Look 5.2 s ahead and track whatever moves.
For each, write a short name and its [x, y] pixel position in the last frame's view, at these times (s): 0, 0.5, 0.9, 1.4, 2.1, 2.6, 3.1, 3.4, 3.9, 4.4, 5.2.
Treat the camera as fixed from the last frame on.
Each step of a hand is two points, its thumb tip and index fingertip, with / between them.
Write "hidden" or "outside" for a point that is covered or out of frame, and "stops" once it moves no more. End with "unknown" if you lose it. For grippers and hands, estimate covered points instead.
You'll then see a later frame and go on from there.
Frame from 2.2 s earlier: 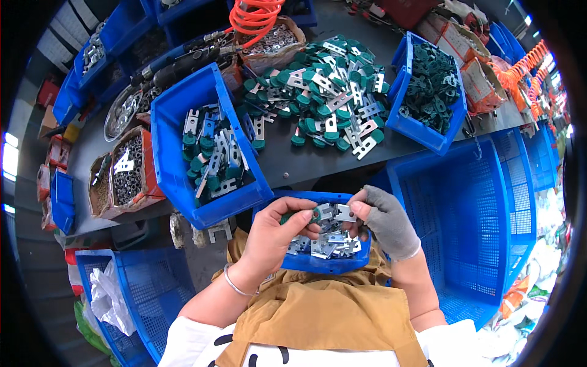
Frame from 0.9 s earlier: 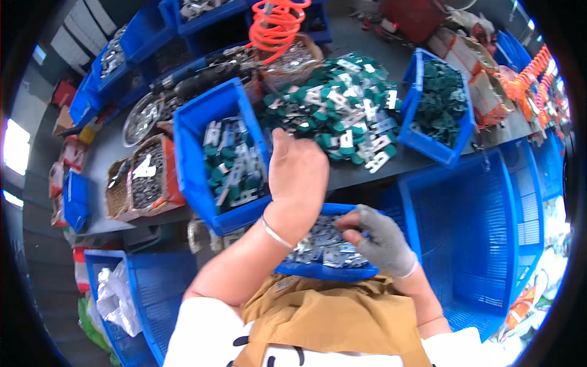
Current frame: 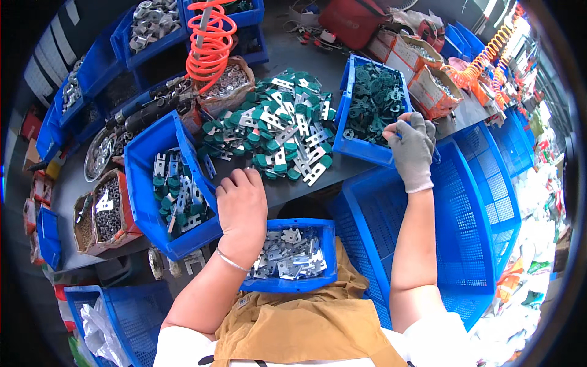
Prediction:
slotted metal strip with green cap: [262, 191] [295, 207] [283, 218] [286, 234] [291, 254] hidden hidden hidden hidden hidden hidden
dark green plastic insert: hidden hidden [283, 215] [291, 233] hidden hidden hidden hidden hidden hidden hidden
slotted metal strip with green cap: hidden hidden hidden hidden hidden hidden hidden [282, 189] [284, 209] [288, 224] [282, 245]
dark green plastic insert: hidden hidden hidden hidden hidden hidden hidden hidden [278, 201] [292, 223] hidden
left hand: [246, 187]/[243, 182] [279, 202]/[293, 193] [278, 215]/[283, 200] [284, 232]/[288, 225] [298, 259]/[296, 239] [242, 176]/[245, 166] [229, 144]/[232, 135] [282, 193]/[283, 177] [278, 200]/[289, 195] [285, 223]/[288, 215] [286, 243]/[284, 235]
right hand: [388, 134]/[393, 131] [305, 209]/[308, 209] [320, 252]/[326, 242] [312, 259]/[314, 244] [297, 267]/[289, 251] [303, 253]/[300, 235] [380, 155]/[383, 153] [372, 141]/[380, 140] [313, 236]/[313, 226] [323, 245]/[323, 241] [304, 249]/[301, 234]

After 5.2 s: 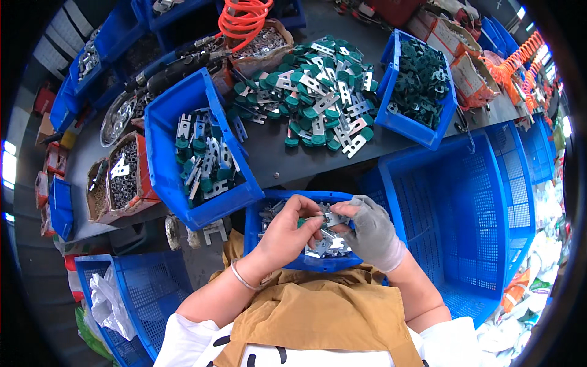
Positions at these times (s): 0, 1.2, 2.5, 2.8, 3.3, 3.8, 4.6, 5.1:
slotted metal strip with green cap: hidden hidden [316, 186] [328, 195] [330, 221] hidden hidden hidden
dark green plastic insert: hidden hidden [316, 182] [330, 195] hidden hidden hidden hidden
left hand: [321, 219]/[319, 210] [307, 131]/[297, 126] [311, 181]/[315, 170] [323, 191]/[327, 184] [332, 215]/[335, 211] [210, 145]/[213, 131] [298, 132]/[298, 120] [322, 160]/[325, 145]
right hand: [339, 228]/[339, 211] [335, 228]/[333, 221] [346, 204]/[354, 198] [341, 221]/[350, 218] [360, 225]/[371, 198] [352, 228]/[363, 184] [437, 133]/[439, 128] [438, 112]/[445, 113]

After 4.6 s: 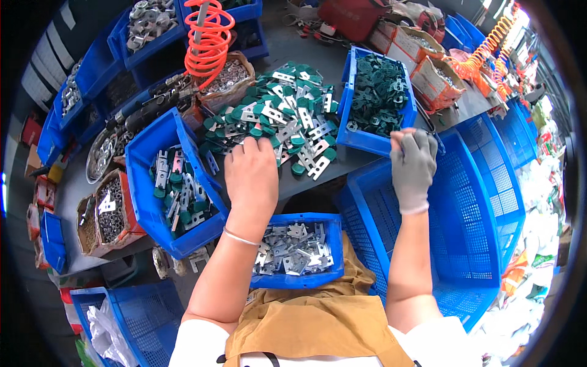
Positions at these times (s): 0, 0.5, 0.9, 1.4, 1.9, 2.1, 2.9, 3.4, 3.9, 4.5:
slotted metal strip with green cap: hidden [290, 185] [294, 205] [301, 225] [297, 238] [307, 246] hidden hidden hidden hidden
dark green plastic insert: hidden hidden [293, 203] [305, 224] hidden hidden hidden hidden hidden hidden
small metal plate with hole: hidden hidden hidden [337, 235] [320, 236] [325, 244] hidden hidden hidden hidden
slotted metal strip with green cap: [258, 160] [258, 160] [258, 160] [258, 160] [258, 160] [258, 160] [257, 157] [310, 197] [289, 208] [286, 225]
dark green plastic insert: hidden hidden hidden hidden hidden hidden hidden hidden [291, 203] [291, 223]
left hand: [262, 159]/[261, 148] [285, 184]/[288, 169] [288, 200]/[292, 190] [297, 222]/[300, 216] [299, 232]/[300, 226] [313, 244]/[315, 233] [260, 174]/[257, 170] [306, 206]/[310, 196] [284, 206]/[288, 194] [283, 223]/[287, 215]
right hand: [397, 140]/[398, 136] [397, 120]/[404, 119] [317, 220]/[322, 216] [345, 233]/[335, 228] [327, 250]/[321, 226] [316, 258]/[310, 231] [338, 216]/[335, 210] [379, 125]/[382, 120] [310, 217]/[308, 210] [318, 233]/[318, 232]

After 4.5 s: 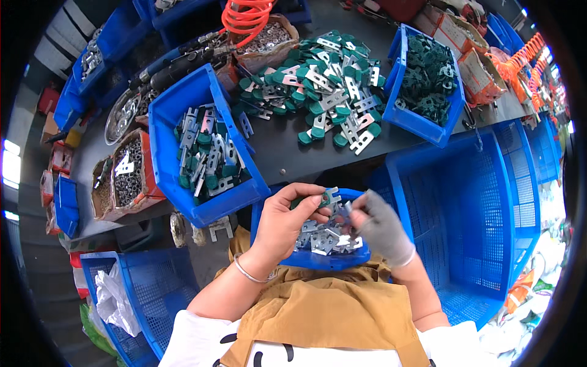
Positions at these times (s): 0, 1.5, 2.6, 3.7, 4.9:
left hand: [315, 197]/[320, 189] [275, 169]/[267, 159] [295, 217]/[298, 203] [335, 182]/[328, 148] [321, 197]/[330, 181]
right hand: [349, 211]/[349, 211] [318, 167]/[314, 151] [268, 138]/[255, 117] [275, 116]/[268, 110] [423, 73]/[431, 58]

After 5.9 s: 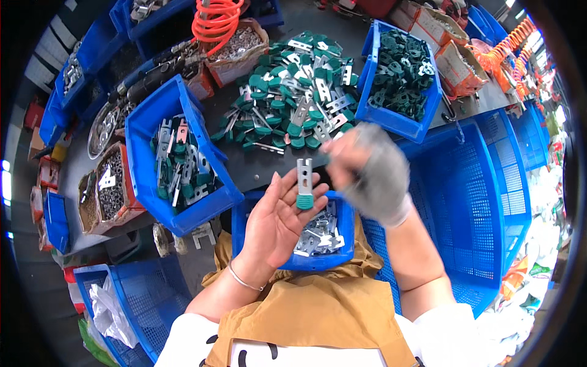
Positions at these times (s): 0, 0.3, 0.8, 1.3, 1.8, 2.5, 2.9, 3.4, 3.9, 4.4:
slotted metal strip with green cap: [305, 183] [287, 200] [283, 197] [272, 201] [276, 211] [303, 232] hidden hidden hidden hidden
dark green plastic insert: [320, 161] [303, 174] [282, 192] [273, 197] [284, 210] hidden hidden hidden hidden hidden
small metal plate with hole: hidden hidden hidden hidden [307, 230] [323, 226] hidden hidden hidden hidden
slotted metal strip with green cap: [264, 147] [264, 147] [264, 147] [264, 147] [264, 147] [264, 147] [264, 147] [273, 159] [283, 172] [283, 186]
left hand: [271, 176]/[301, 167] [271, 189]/[287, 178] [270, 189]/[278, 179] [263, 198]/[269, 188] [276, 209]/[280, 201] [308, 230]/[308, 209] [187, 151]/[186, 132] [264, 160]/[265, 157] [282, 179]/[286, 163] [271, 175]/[281, 167]
right hand: [337, 166]/[335, 160] [308, 225]/[302, 221] [297, 238]/[295, 228] [322, 241]/[317, 230] [313, 231]/[316, 225] [316, 243]/[310, 220] [307, 230]/[304, 207] [369, 149]/[373, 147] [388, 111]/[394, 108] [319, 217]/[318, 215]

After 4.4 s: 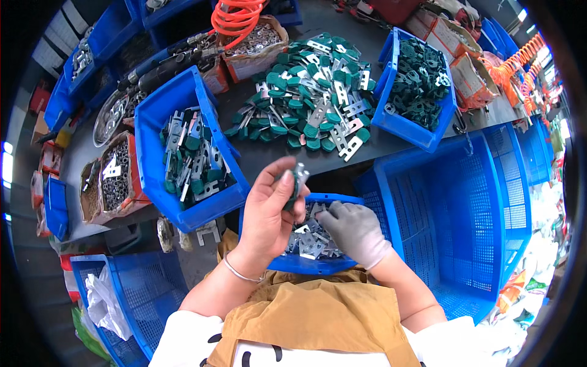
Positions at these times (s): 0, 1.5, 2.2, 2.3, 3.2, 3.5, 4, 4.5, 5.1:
slotted metal strip with green cap: [295, 186] [214, 152] hidden hidden hidden hidden hidden hidden hidden
slotted metal strip with green cap: hidden hidden hidden hidden [323, 176] [276, 165] [312, 205] [302, 219] [145, 206]
dark green plastic insert: hidden hidden hidden hidden hidden [271, 169] [315, 203] hidden hidden
small metal plate with hole: hidden hidden hidden hidden hidden hidden [349, 214] [323, 213] [135, 214]
left hand: [285, 174]/[295, 166] [206, 166]/[207, 156] [296, 123]/[286, 105] [292, 115]/[280, 108] [302, 169]/[323, 164] [262, 167]/[271, 147] [305, 202]/[311, 193] [306, 216]/[305, 203] [149, 212]/[129, 207]
right hand: [328, 220]/[327, 217] [320, 230]/[324, 198] [324, 216]/[322, 210] [325, 218]/[322, 213] [334, 177]/[340, 168] [314, 232]/[322, 226] [349, 212]/[358, 205] [329, 228]/[336, 208] [200, 188]/[193, 181]

